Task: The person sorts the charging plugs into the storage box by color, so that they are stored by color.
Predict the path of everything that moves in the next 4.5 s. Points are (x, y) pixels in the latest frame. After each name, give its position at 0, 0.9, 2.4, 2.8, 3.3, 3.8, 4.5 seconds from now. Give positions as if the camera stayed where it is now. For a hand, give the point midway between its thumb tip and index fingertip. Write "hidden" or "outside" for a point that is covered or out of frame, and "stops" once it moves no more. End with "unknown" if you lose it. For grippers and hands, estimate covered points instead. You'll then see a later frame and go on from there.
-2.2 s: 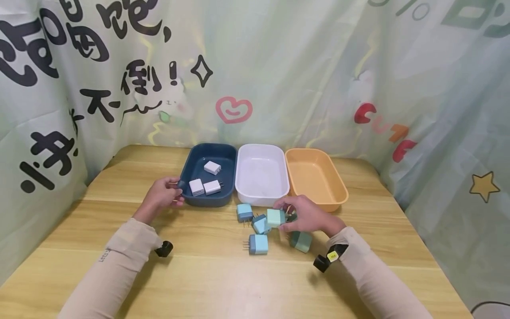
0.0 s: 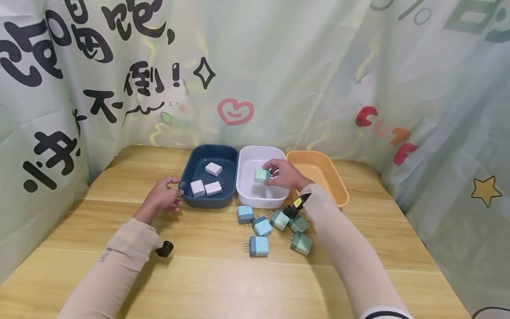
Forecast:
right hand: (268, 177) (266, 175) (289, 192) (298, 200) (305, 212) (308, 226) (304, 225)

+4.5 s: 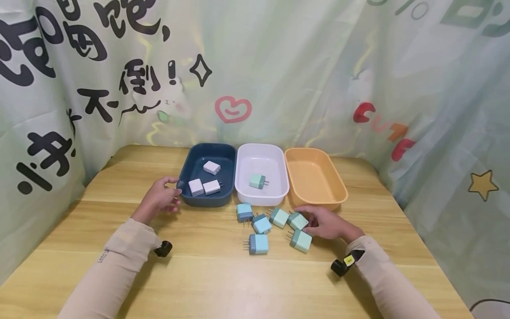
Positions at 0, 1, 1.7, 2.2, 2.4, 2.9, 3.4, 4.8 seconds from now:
green charging plug: (298, 222) (307, 222) (301, 213) (297, 200) (296, 195) (291, 184) (286, 180) (268, 169)
right hand: (303, 222) (312, 224) (306, 215) (303, 202) (301, 197) (296, 187) (293, 181) (273, 171)

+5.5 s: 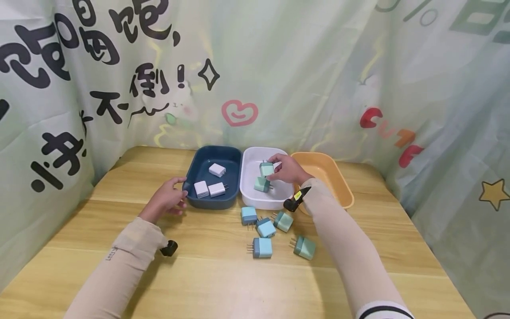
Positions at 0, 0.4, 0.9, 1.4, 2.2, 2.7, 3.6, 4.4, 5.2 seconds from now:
right hand: (272, 171) (270, 170) (271, 169) (273, 170) (280, 182) (282, 199) (290, 220) stops

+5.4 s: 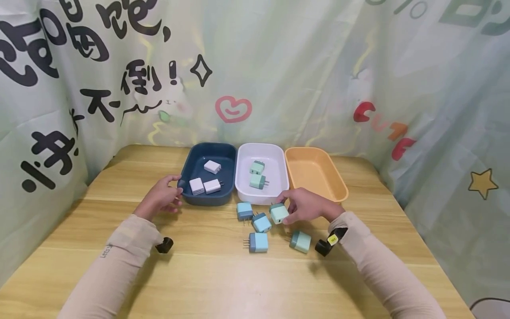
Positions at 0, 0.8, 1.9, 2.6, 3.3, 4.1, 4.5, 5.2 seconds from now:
green charging plug: (279, 213) (276, 197) (273, 183) (272, 175) (272, 170) (271, 168) (271, 173) (271, 173)
right hand: (284, 214) (282, 199) (278, 185) (277, 178) (277, 172) (277, 170) (281, 168) (287, 185)

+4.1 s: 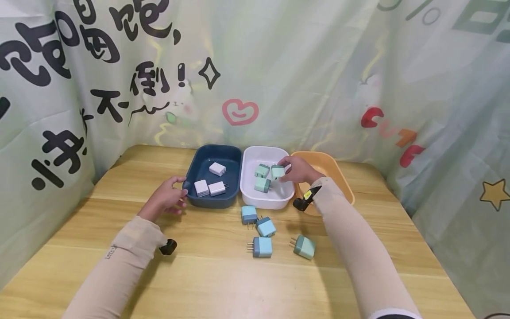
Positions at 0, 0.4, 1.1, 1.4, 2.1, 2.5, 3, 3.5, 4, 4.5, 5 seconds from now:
green charging plug: (304, 247) (304, 247) (304, 247) (304, 247) (304, 247) (305, 247) (303, 238) (299, 224) (294, 211) (287, 199) (280, 190)
right hand: (283, 174) (286, 172) (293, 189) (298, 206) (310, 243) (311, 249) (309, 242) (305, 227) (298, 214) (292, 201) (286, 192)

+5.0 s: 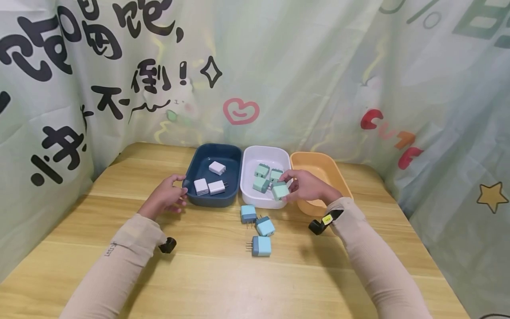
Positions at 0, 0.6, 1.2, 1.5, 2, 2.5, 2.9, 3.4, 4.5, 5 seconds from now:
green charging plug: (280, 190) (271, 185) (266, 181) (262, 178) (257, 175) (255, 173) (254, 171) (253, 170) (250, 176) (250, 176)
right hand: (286, 192) (277, 188) (271, 183) (267, 180) (261, 177) (259, 174) (258, 173) (257, 173) (263, 176) (271, 199)

